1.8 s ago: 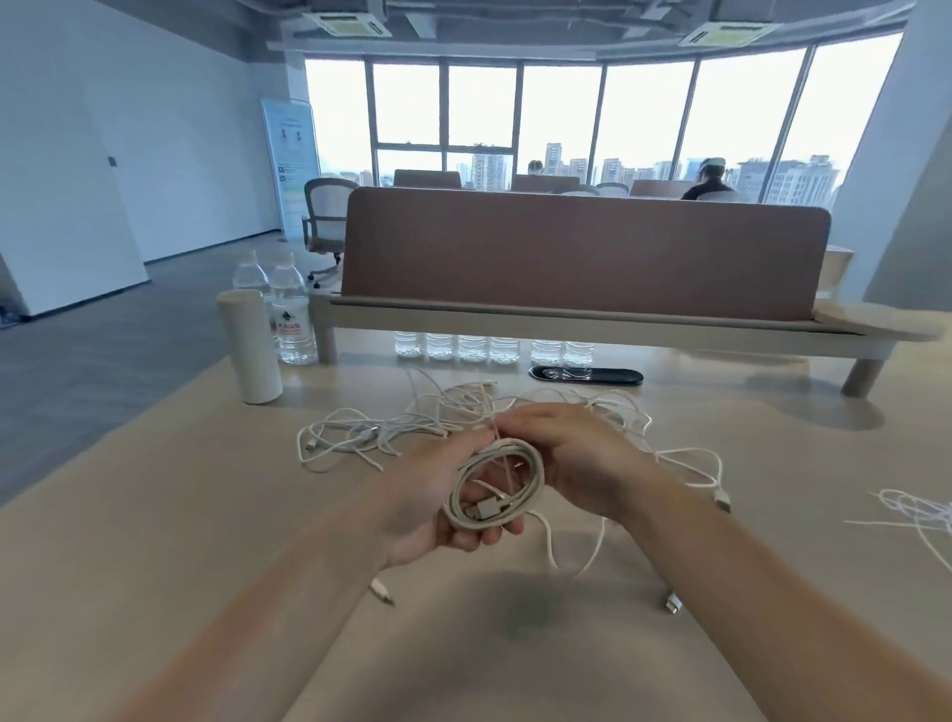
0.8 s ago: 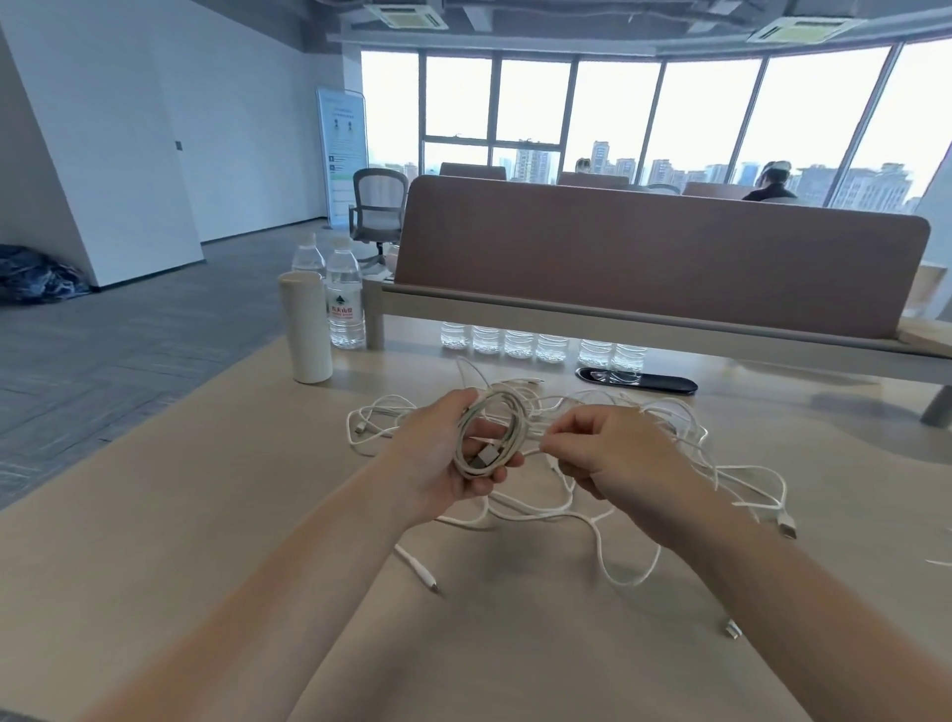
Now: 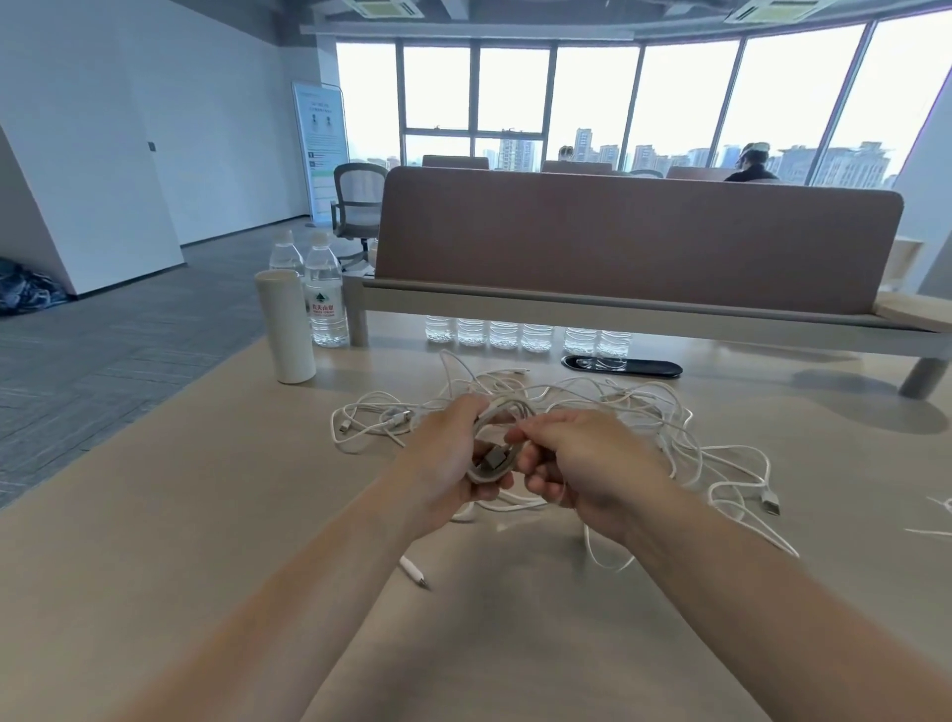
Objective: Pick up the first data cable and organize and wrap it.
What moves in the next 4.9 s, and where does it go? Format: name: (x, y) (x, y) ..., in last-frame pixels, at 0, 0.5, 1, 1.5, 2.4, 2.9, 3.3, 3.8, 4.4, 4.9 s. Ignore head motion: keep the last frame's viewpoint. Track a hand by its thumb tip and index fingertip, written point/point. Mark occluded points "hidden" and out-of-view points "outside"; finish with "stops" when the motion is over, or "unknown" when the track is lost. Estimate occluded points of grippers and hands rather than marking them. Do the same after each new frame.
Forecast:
coiled white data cable: (498, 439) (505, 444) (507, 453) (504, 450) (512, 467) (510, 466) (511, 466) (515, 488) (512, 483) (519, 471)
white zip tie: (501, 438) (508, 436) (530, 429) (547, 436) (529, 438) hidden hidden hidden hidden hidden
left hand: (488, 406)/(517, 433) (492, 409)/(505, 436) (495, 411)/(521, 433) (493, 408)/(516, 410) (510, 426)/(517, 460) (511, 428)/(499, 465) (508, 426)/(494, 465) (555, 433)/(515, 477) (532, 462)/(544, 479) (522, 401)/(517, 457)
right hand: (523, 432)/(509, 442) (523, 419)/(527, 456) (530, 427)/(520, 444) (511, 439)/(509, 450) (528, 442)/(520, 425) (537, 432)/(523, 432) (538, 435)/(536, 433) (564, 461)/(533, 455) (545, 457)/(548, 454) (532, 440)/(537, 418)

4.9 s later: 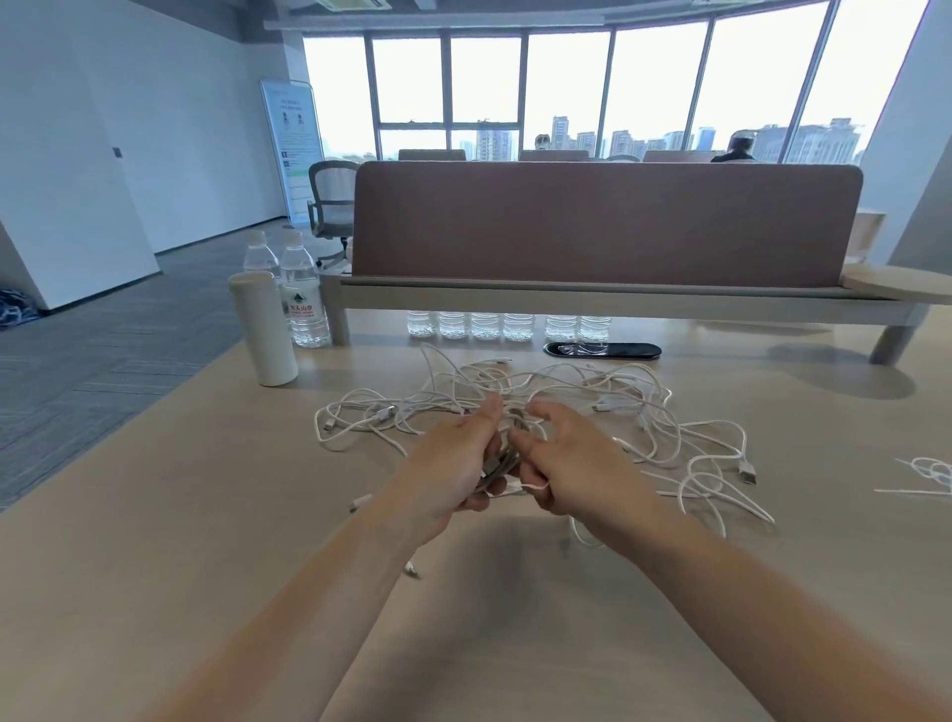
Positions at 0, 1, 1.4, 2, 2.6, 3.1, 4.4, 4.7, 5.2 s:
coiled white data cable: (500, 457) (492, 434) (498, 454) (493, 458) (502, 465) (501, 472) (487, 459) (496, 460) (517, 478)
white zip tie: hidden (521, 440) (506, 448) (502, 452) (524, 408) (527, 422) (499, 455) (506, 465) (509, 496)
left hand: (499, 388)/(497, 443) (483, 387)/(504, 407) (499, 400)/(507, 435) (496, 398)/(506, 427) (506, 409)/(522, 440) (515, 421)/(529, 449) (488, 423)/(505, 449) (497, 428)/(521, 458) (519, 447)/(530, 481)
right hand: (512, 425)/(516, 404) (514, 455)/(519, 429) (500, 447)/(515, 459) (500, 455)/(517, 466) (526, 380)/(542, 428) (538, 411)/(537, 426) (512, 489)/(521, 495) (523, 492)/(526, 501) (548, 524)/(549, 515)

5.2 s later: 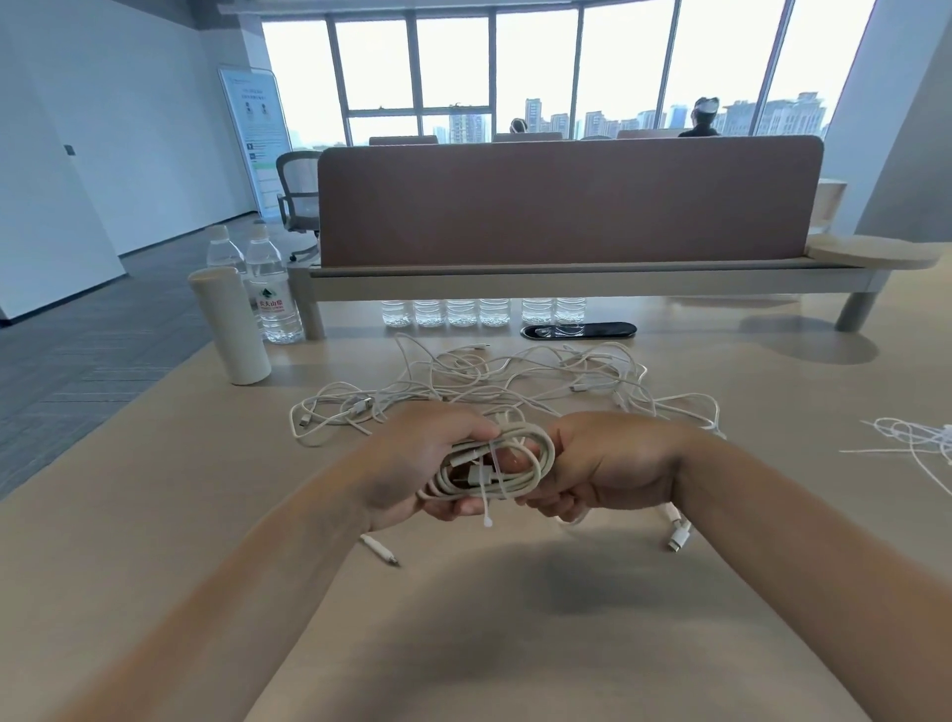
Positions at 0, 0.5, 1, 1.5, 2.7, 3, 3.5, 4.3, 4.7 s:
coiled white data cable: (491, 462) (472, 439) (458, 426) (483, 468) (495, 488) (457, 431) (460, 438) (470, 444) (472, 456)
white zip tie: (485, 479) (478, 451) (475, 440) (487, 475) (501, 484) (476, 412) (474, 433) (487, 424) (484, 419)
left hand: (492, 431)/(503, 463) (473, 403)/(491, 436) (461, 392)/(479, 426) (488, 431)/(496, 467) (502, 456)/(512, 502) (456, 411)/(476, 438) (459, 414)/(476, 439) (477, 414)/(484, 437) (482, 427)/(489, 443)
right hand: (525, 505)/(524, 496) (517, 501)/(522, 514) (511, 489)/(515, 511) (527, 498)/(515, 496) (493, 430)/(499, 433) (490, 390)/(507, 401) (505, 438)/(485, 439) (497, 405)/(475, 407) (498, 409)/(485, 405)

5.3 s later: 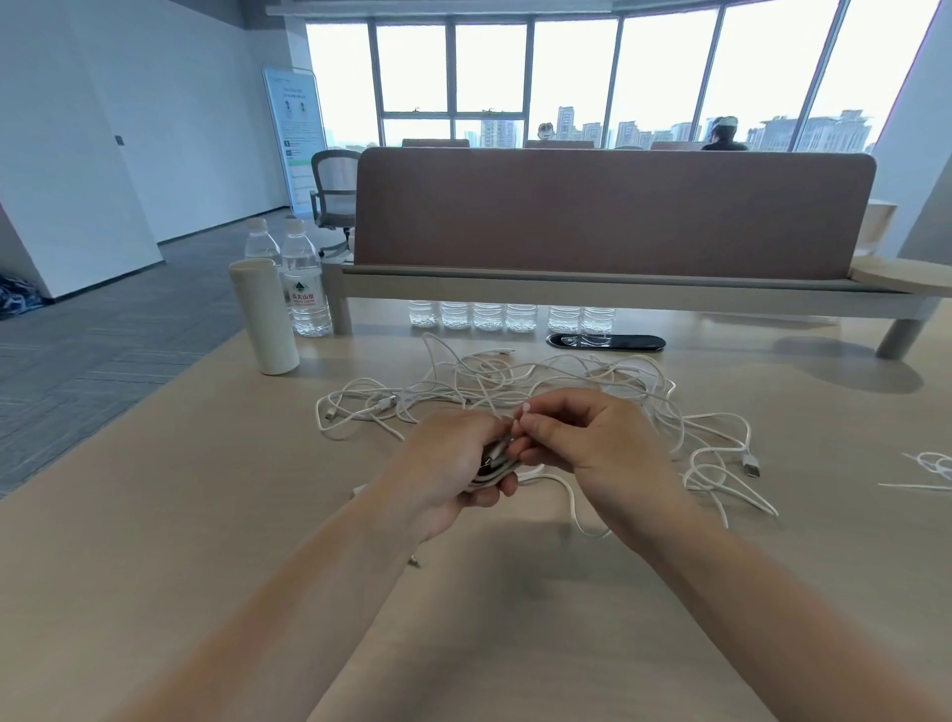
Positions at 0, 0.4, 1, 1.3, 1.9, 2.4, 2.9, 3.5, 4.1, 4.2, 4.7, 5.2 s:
coiled white data cable: (495, 462) (507, 460) (498, 462) (495, 466) (513, 479) (502, 469) (503, 468) (504, 454) (506, 456) (507, 457) (510, 459) (510, 468)
white zip tie: (518, 418) (523, 417) (522, 423) (523, 426) (525, 457) (523, 445) (519, 443) (519, 433) stops
left hand: (510, 433)/(518, 448) (515, 422)/(534, 445) (508, 429)/(529, 443) (520, 433)/(531, 446) (516, 447)/(536, 464) (521, 442)/(520, 428) (522, 429)/(529, 433) (513, 412)/(515, 423) (515, 414)/(517, 424) (515, 415)/(517, 426) (515, 418)/(520, 428) (514, 425)/(520, 437)
right hand: (525, 421)/(518, 417) (530, 418)/(524, 414) (528, 427)/(508, 412) (527, 428)/(520, 430) (525, 434)/(533, 447) (528, 434)/(525, 443) (530, 433)/(519, 439) (525, 434)/(528, 451) (527, 433)/(535, 448) (525, 432)/(534, 447) (527, 434)/(532, 449) (522, 437)/(527, 453)

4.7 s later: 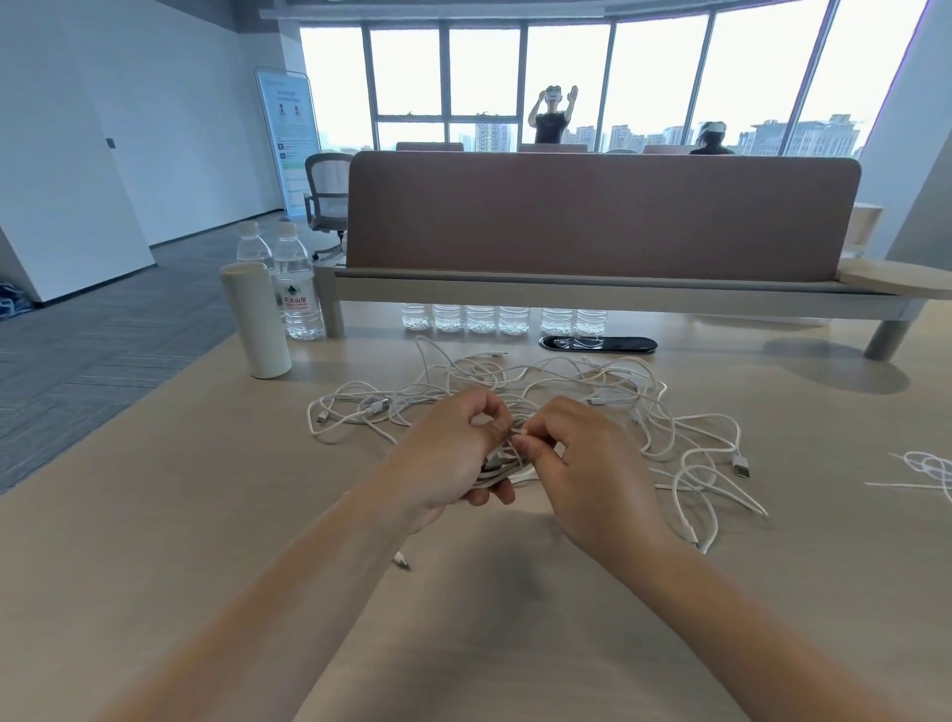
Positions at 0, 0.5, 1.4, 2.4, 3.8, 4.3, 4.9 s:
coiled white data cable: (500, 462) (500, 470) (504, 473) (510, 436) (498, 438) (482, 427) (488, 432)
left hand: (505, 420)/(509, 431) (504, 427)/(510, 439) (513, 426)/(512, 439) (506, 418)/(520, 438) (516, 443)/(518, 419) (492, 430)/(491, 401) (501, 432)/(498, 405)
right hand: (517, 437)/(521, 451) (512, 439)/(517, 455) (529, 441)/(523, 465) (526, 448)/(521, 466) (524, 441)/(524, 458) (517, 436)/(519, 461) (535, 456)/(508, 460)

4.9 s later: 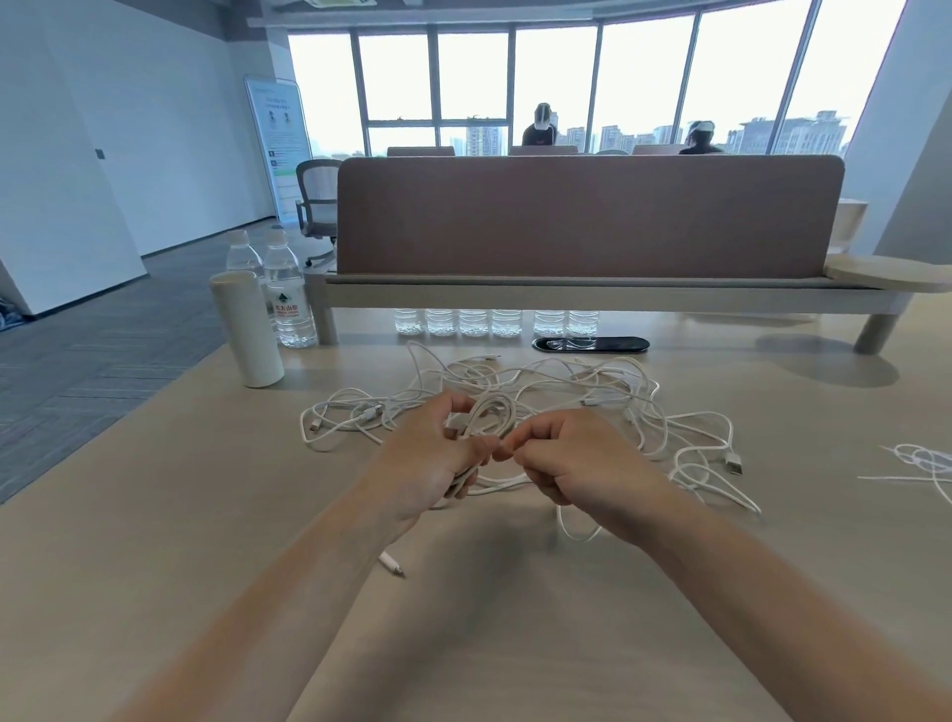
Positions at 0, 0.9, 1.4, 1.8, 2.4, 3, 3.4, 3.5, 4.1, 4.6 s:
coiled white data cable: (480, 436) (466, 425) (472, 439) (481, 450) (474, 449) (470, 441) (470, 442) (471, 437) (464, 436) (457, 431)
white zip tie: (498, 445) (487, 438) (487, 439) (499, 444) (491, 432) (490, 437) (486, 436) (488, 434) (477, 438) (478, 433)
left hand: (493, 436)/(490, 409) (473, 428)/(475, 415) (476, 433)/(471, 428) (490, 461)/(488, 433) (482, 426)/(485, 438) (494, 438)/(482, 431) (478, 431)/(476, 430) (478, 429)/(474, 419) (463, 437)/(471, 422) (462, 423)/(469, 418)
right hand: (528, 460)/(501, 464) (500, 449)/(500, 465) (500, 447)/(499, 453) (512, 455)/(504, 467) (501, 440)/(508, 451) (500, 445)/(492, 452) (498, 439)/(493, 448) (501, 440)/(495, 451) (493, 450)/(483, 465) (495, 439)/(494, 461)

